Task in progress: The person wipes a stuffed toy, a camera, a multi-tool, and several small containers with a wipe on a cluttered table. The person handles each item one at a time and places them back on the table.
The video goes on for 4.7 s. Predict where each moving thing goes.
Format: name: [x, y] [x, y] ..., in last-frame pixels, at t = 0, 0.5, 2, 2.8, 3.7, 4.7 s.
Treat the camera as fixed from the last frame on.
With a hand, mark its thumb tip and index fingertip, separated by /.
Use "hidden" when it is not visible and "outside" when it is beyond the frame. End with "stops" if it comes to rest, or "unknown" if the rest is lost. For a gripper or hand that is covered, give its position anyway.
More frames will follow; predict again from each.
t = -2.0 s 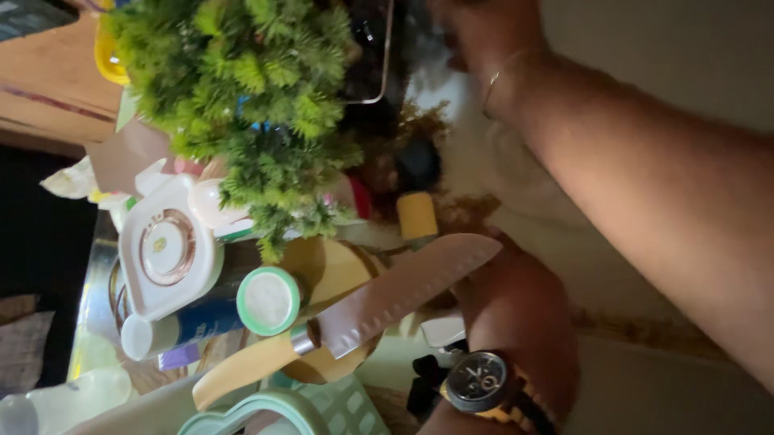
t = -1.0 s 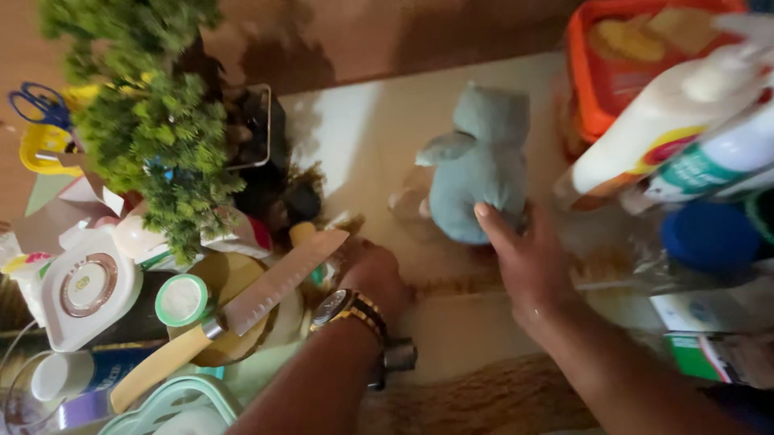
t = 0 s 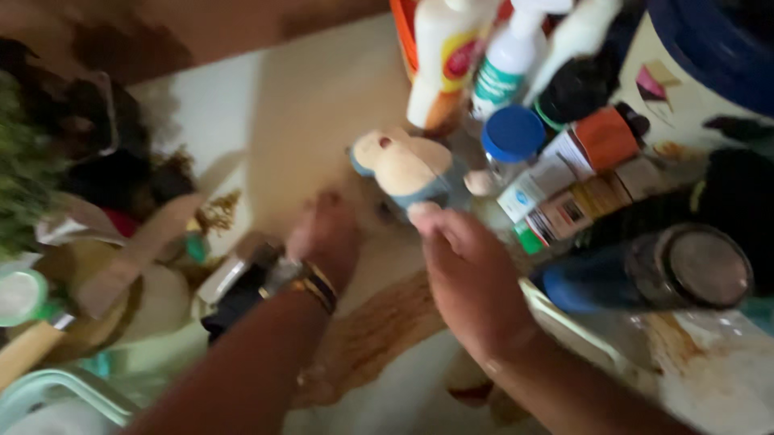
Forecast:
blue and cream Snorlax plush toy: [411, 172] [412, 188] [380, 172] [380, 165] [383, 164] [394, 174]
white wet wipe: hidden [372, 225] [280, 90] [214, 157] hidden hidden
kitchen knife with yellow handle: [91, 300] [91, 300] hidden [249, 263] [114, 296] [114, 296]
left hand: [350, 231]/[344, 219] [381, 269]/[364, 241] [313, 111]/[279, 92] [288, 167]/[264, 186] [359, 239]/[324, 234] [355, 203]/[331, 217]
right hand: [424, 231]/[418, 236] [418, 253]/[403, 203] [361, 245]/[369, 175] [359, 238]/[368, 172] [374, 256]/[378, 181] [406, 243]/[387, 185]

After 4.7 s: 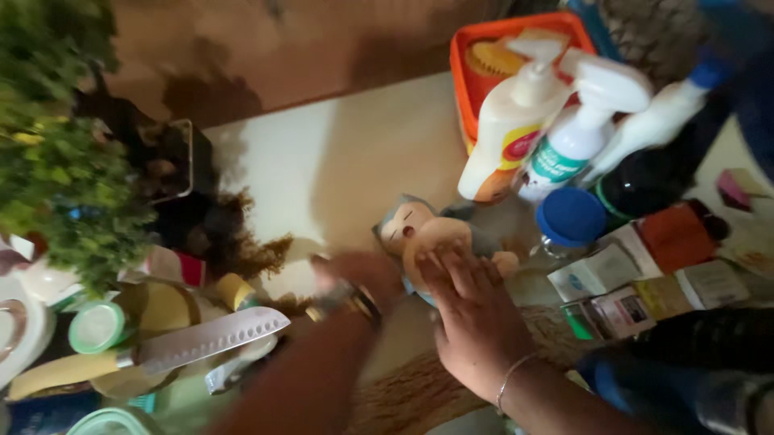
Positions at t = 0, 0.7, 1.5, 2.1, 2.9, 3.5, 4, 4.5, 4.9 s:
blue and cream Snorlax plush toy: [432, 245] [438, 269] outside outside outside outside outside outside outside
white wet wipe: hidden [386, 395] outside outside outside outside outside outside outside
left hand: [385, 254]/[359, 262] outside/[393, 404] outside outside outside outside outside outside outside
right hand: [438, 320]/[424, 258] [460, 323]/[444, 294] outside outside outside outside outside outside outside

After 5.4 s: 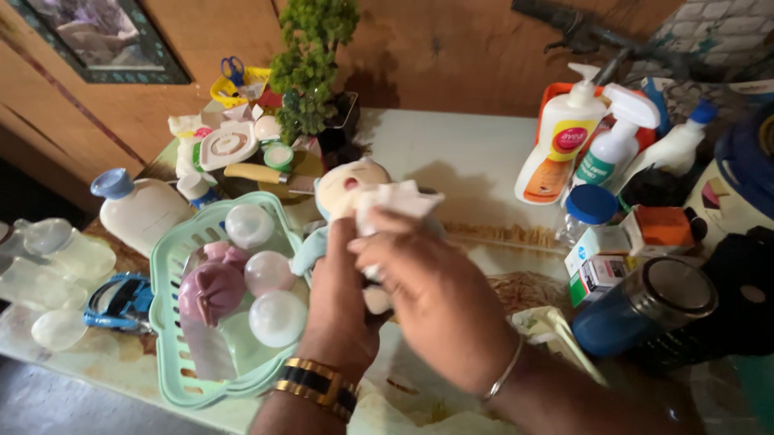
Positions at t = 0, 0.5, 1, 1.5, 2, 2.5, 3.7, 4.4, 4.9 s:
blue and cream Snorlax plush toy: [351, 205] [410, 234] [449, 237] [466, 245] [627, 297] [738, 410] [683, 386] [675, 379] [673, 386]
white wet wipe: [397, 208] [462, 323] [513, 281] [534, 284] [722, 378] outside outside outside outside
yellow pack of wet wipes: [550, 338] [550, 338] [550, 338] [550, 338] [550, 338] [550, 338] [552, 382] [545, 376] [536, 375]
left hand: [371, 238]/[381, 225] [409, 249]/[402, 246] [465, 262]/[413, 234] [482, 285]/[462, 238] [629, 364]/[591, 279] outside/[684, 364] [523, 429]/[559, 427] outside/[552, 425] outside/[559, 424]
right hand: [385, 271]/[363, 263] [450, 265]/[449, 254] [468, 278]/[500, 251] [496, 294]/[529, 246] [624, 352]/[692, 306] outside [678, 409]/[751, 415] [670, 421]/[768, 430] outside/[739, 423]

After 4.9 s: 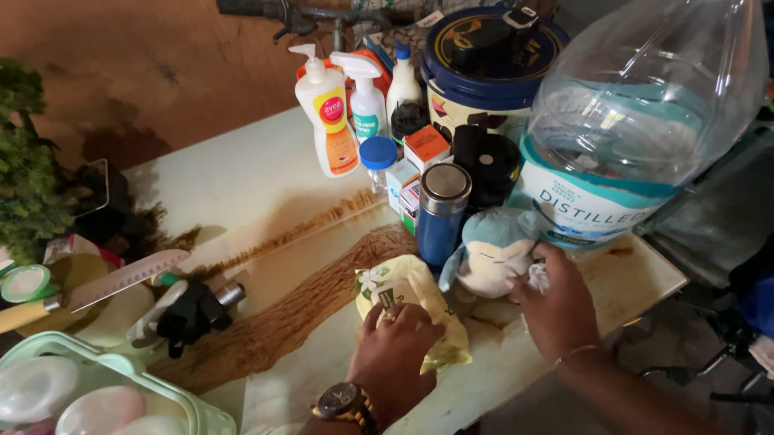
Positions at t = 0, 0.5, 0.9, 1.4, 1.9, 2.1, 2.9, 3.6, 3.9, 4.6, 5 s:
white wet wipe: [537, 277] [471, 307] [323, 327] [283, 340] [283, 389] [282, 335] [284, 358] [228, 216] [142, 223] [34, 268] [14, 265]
black headlamp with silver lens and strap: [196, 313] [196, 313] [196, 313] [196, 313] [196, 313] [196, 313] [208, 308] [200, 290] [196, 287] [106, 288] [151, 287]
yellow pack of wet wipes: [411, 308] [399, 304] [375, 324] stops
mint green basket of baby bottles: [97, 393] [97, 393] [97, 393] outside outside stops
left hand: [433, 377]/[441, 332] [430, 363]/[426, 334] [242, 368]/[254, 359] outside/[202, 424] [227, 405]/[216, 405] [239, 367]/[219, 365] [236, 322]/[186, 314] [168, 284]/[189, 269] [121, 282]/[173, 255] outside/[41, 235] [23, 268]/[86, 237]
right hand: [509, 281]/[528, 250] [457, 319]/[468, 283] [337, 332]/[316, 313] [295, 335]/[288, 329] [306, 387]/[297, 388] [306, 342]/[285, 343] [304, 350]/[287, 356] [243, 224]/[235, 218] [159, 209]/[159, 209] [100, 256]/[66, 256] [45, 253]/[19, 245]

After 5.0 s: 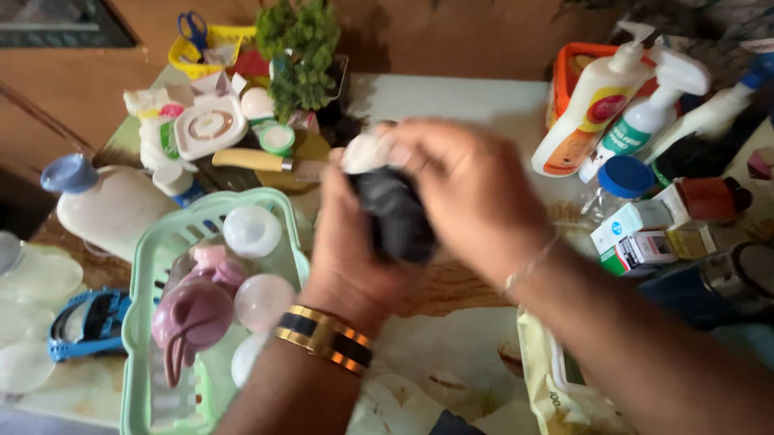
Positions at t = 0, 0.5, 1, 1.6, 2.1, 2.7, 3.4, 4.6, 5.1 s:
white wet wipe: [368, 152] [437, 170] [428, 162] [435, 83] [408, 190] [396, 200] [426, 187] [379, 184] [434, 232]
black headlamp with silver lens and strap: [394, 211] [399, 222] [444, 243] [426, 188] [370, 204] [373, 225] [401, 230] [376, 231] [383, 224]
left hand: [338, 150]/[399, 149] [341, 170]/[406, 184] [414, 186]/[440, 197] [391, 175]/[423, 183] [355, 195]/[400, 202] [375, 214]/[409, 226] [387, 212]/[416, 206] [369, 186]/[404, 189] [353, 183]/[380, 199]
right hand: [393, 154]/[380, 136] [447, 175]/[437, 164] [453, 170]/[446, 161] [468, 91]/[443, 88] [390, 206]/[389, 204] [405, 222]/[398, 209] [419, 202]/[419, 186] [403, 216]/[396, 188] [440, 202]/[422, 208]

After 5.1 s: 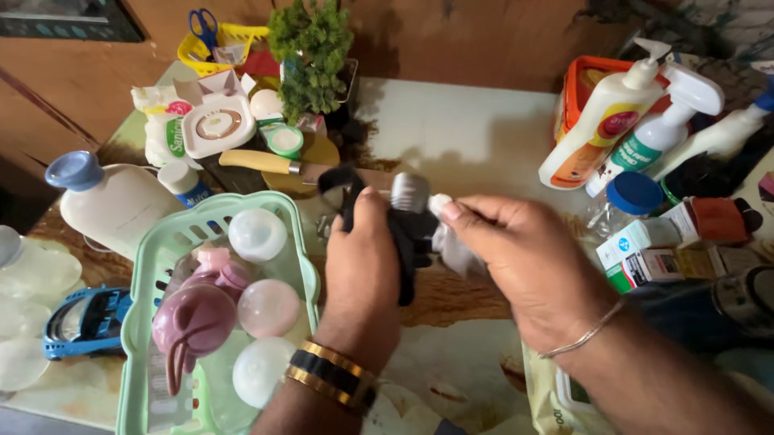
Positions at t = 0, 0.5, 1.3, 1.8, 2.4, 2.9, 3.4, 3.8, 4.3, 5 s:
white wet wipe: [451, 239] [453, 203] [458, 123] [416, 136] [439, 191] [440, 190] [409, 154] [423, 170] [429, 209] [406, 242]
black headlamp with silver lens and strap: [399, 230] [419, 220] [409, 206] [413, 213] [421, 231] [429, 243] [395, 202] [418, 219] [419, 250] [403, 281]
left hand: [370, 186]/[395, 203] [412, 197]/[422, 201] [362, 164]/[405, 178] [364, 171]/[406, 181] [393, 193]/[422, 213] [409, 208]/[427, 209] [379, 181]/[409, 175] [391, 188]/[421, 186] [403, 224]/[410, 227] [382, 235]/[404, 235]
right hand: [458, 209]/[439, 214] [439, 191]/[435, 190] [466, 120]/[452, 117] [441, 152]/[429, 155] [454, 185]/[464, 210] [446, 194]/[448, 197] [425, 179]/[421, 152] [431, 190]/[422, 171] [433, 220]/[434, 214] [433, 281]/[409, 259]

